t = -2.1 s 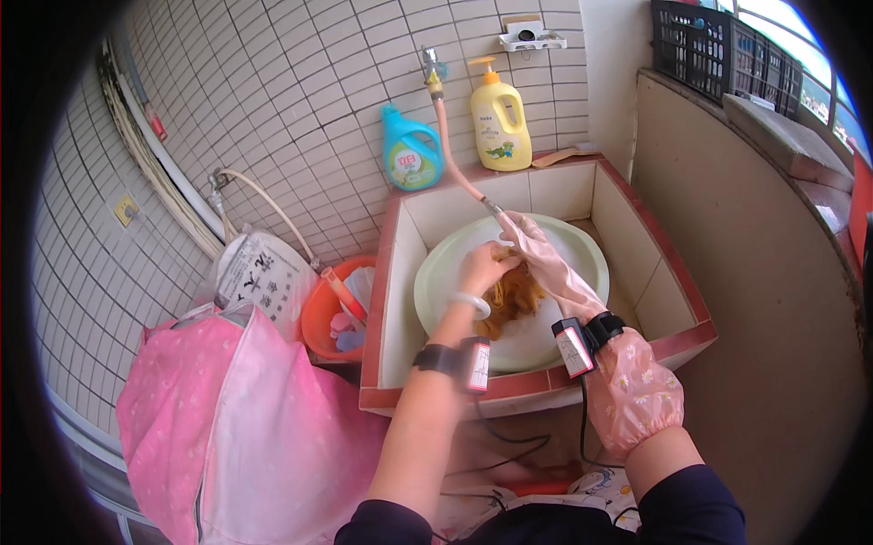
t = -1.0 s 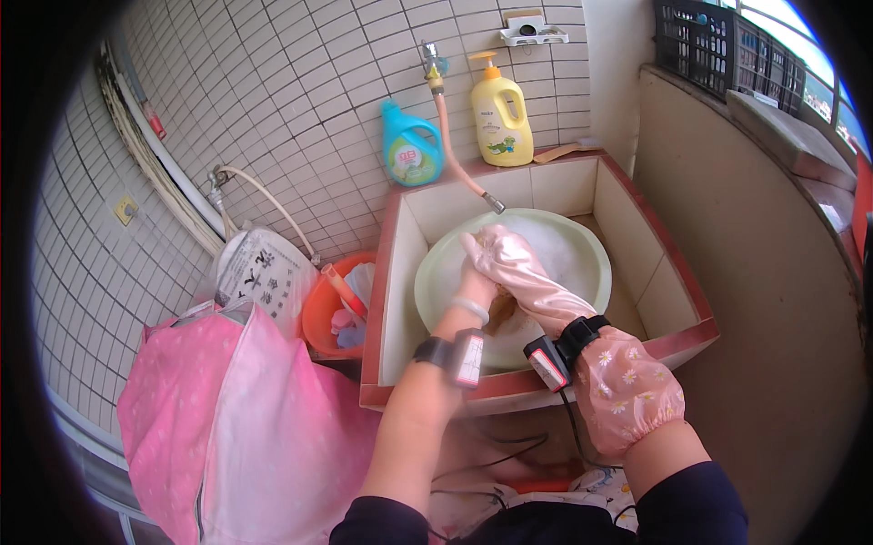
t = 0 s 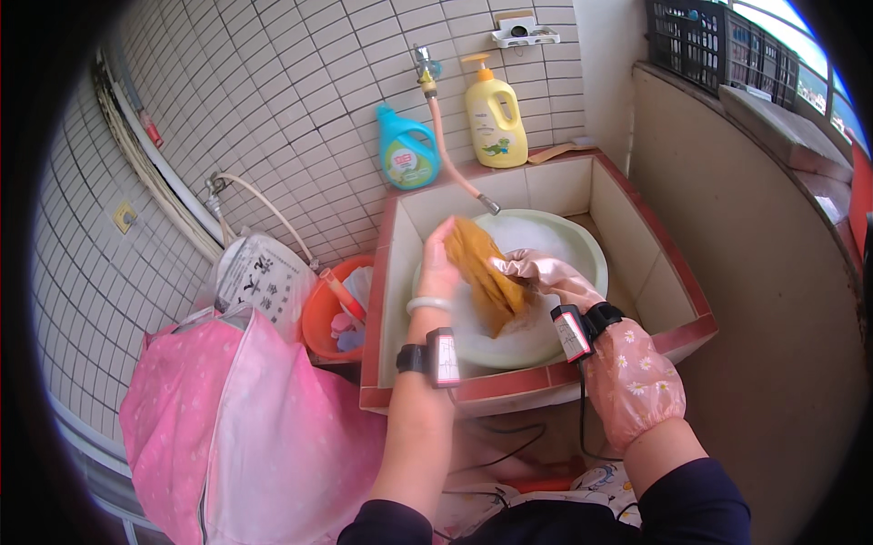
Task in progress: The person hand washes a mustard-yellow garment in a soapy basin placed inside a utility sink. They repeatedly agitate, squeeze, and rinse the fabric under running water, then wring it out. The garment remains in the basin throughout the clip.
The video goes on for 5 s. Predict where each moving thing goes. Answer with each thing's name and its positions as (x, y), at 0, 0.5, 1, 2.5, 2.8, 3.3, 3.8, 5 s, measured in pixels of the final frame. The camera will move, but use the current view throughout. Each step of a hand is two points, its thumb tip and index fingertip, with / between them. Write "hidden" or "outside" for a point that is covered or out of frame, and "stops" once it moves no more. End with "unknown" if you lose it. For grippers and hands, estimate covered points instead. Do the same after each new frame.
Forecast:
mustard-yellow garment: (487, 277) (498, 264) (501, 287) (492, 273) (502, 290) (501, 271) (492, 296) (496, 308)
left hand: (445, 217)/(459, 218) (444, 228)/(458, 226) (487, 235)/(500, 235) (456, 238)/(475, 236) (494, 246)/(504, 245) (465, 221)/(473, 215) (473, 241)/(483, 234) (492, 248)/(494, 239)
right hand: (499, 264)/(495, 268) (513, 216)/(511, 214) (480, 232)/(491, 238) (479, 248)/(485, 245) (474, 244)/(481, 249) (507, 247)/(501, 248) (468, 259)/(468, 250) (461, 257)/(472, 256)

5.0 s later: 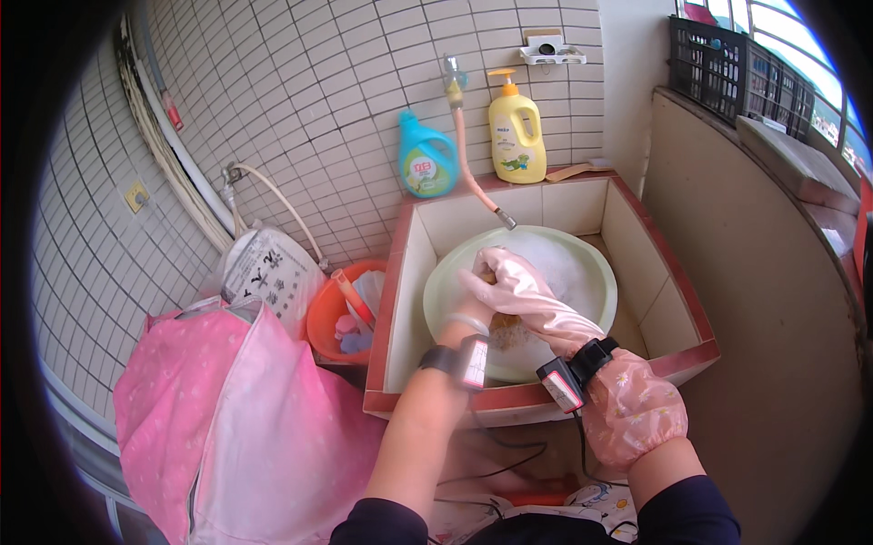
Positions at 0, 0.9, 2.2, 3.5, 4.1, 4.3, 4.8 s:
mustard-yellow garment: (505, 322) (496, 269) (510, 325) (480, 278) (475, 283) (473, 276) (475, 272)
left hand: (505, 262)/(507, 253) (453, 230)/(462, 225) (482, 256)/(496, 249) (438, 244)/(431, 235) (428, 243)/(424, 238) (439, 239)/(440, 232) (434, 236)/(434, 223)
right hand: (475, 269)/(485, 268) (513, 271)/(511, 266) (460, 272)/(472, 269) (530, 298)/(537, 288) (529, 298)/(544, 296) (517, 281)/(527, 281) (504, 293)/(509, 293)

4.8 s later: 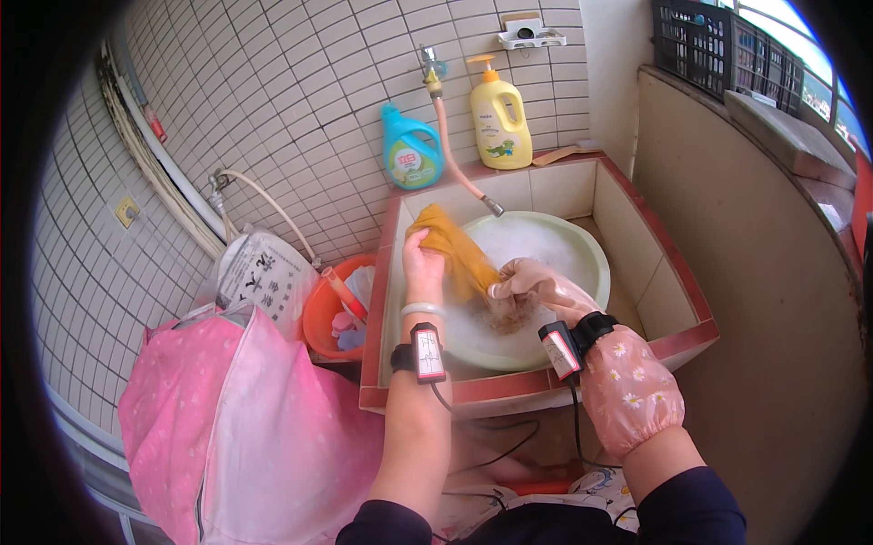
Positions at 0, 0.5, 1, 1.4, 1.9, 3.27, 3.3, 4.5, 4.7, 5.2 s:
mustard-yellow garment: (465, 262) (500, 280) (504, 290) (530, 280) (511, 264) (472, 263) (468, 262) (494, 306) (488, 308) (507, 327)
left hand: (422, 227)/(422, 215) (448, 254)/(446, 236) (489, 317)/(496, 306) (495, 313)/(494, 304) (443, 259)/(450, 249) (416, 221)/(418, 214) (411, 220)/(413, 212) (453, 277)/(458, 277) (468, 287)/(464, 287) (482, 320)/(479, 317)
right hand: (495, 280)/(501, 280) (534, 243)/(540, 237) (538, 312)/(541, 305) (535, 253)/(539, 250) (544, 213)/(553, 220) (494, 234)/(482, 228) (488, 238)/(475, 231) (556, 303)/(544, 295) (538, 318)/(530, 313) (518, 300)/(511, 298)

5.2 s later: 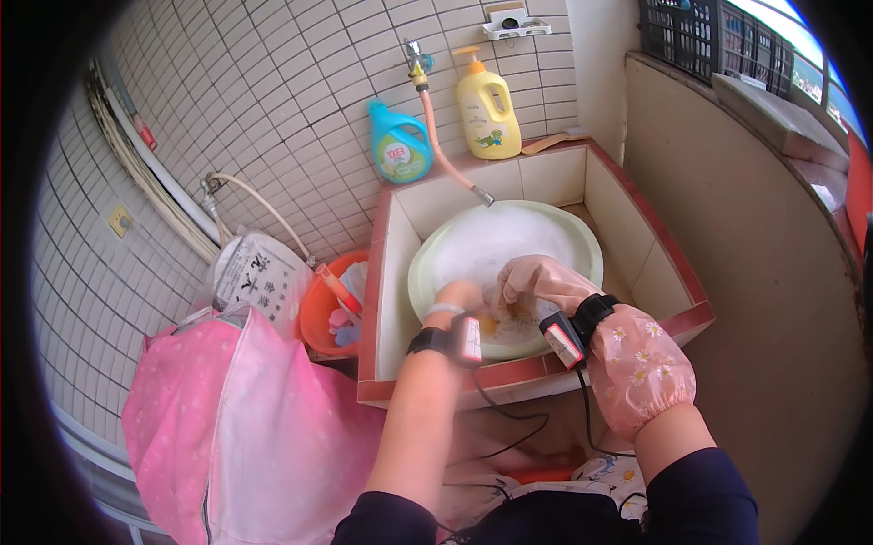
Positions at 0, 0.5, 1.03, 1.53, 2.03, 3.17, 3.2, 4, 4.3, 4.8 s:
mustard-yellow garment: (502, 316) (478, 256) (475, 254) (478, 250) (492, 289) (500, 245) (502, 245) (508, 253) (506, 250) (503, 245)
left hand: (478, 311)/(474, 308) (427, 219)/(417, 226) (409, 218)/(421, 220) (421, 210)/(427, 210) (471, 221)/(486, 226) (489, 241)/(490, 231) (497, 251)/(499, 241) (459, 256)/(449, 249) (441, 251)/(440, 253) (414, 229)/(410, 219)
right hand: (511, 288)/(505, 286) (519, 200)/(514, 194) (529, 197)/(530, 203) (535, 208)/(537, 201) (457, 234)/(463, 239) (507, 228)/(506, 222) (510, 226)/(508, 219) (540, 182)/(539, 187) (541, 171)/(533, 180) (561, 169)/(552, 177)

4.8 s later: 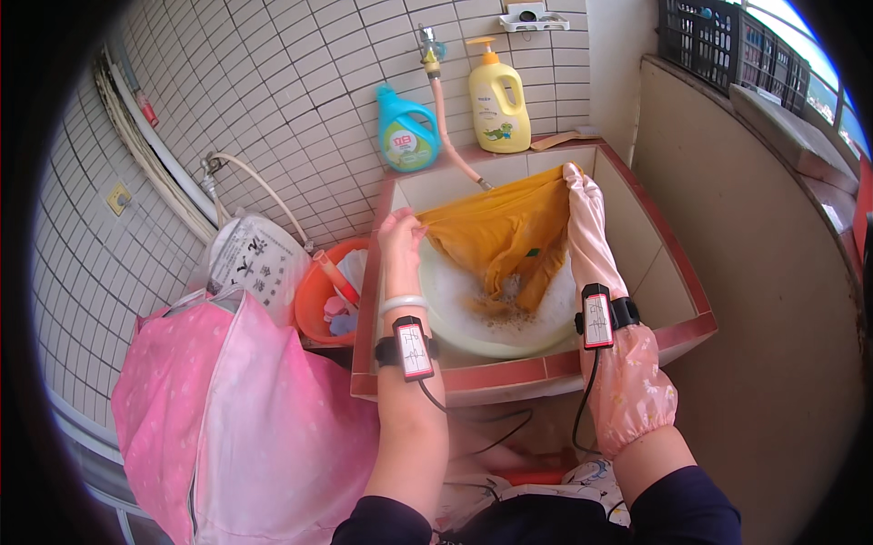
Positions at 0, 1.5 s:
mustard-yellow garment: (507, 241) (502, 298)
left hand: (416, 219)/(413, 208) (470, 221)/(494, 218)
right hand: (572, 167)/(561, 174) (457, 213)/(473, 230)

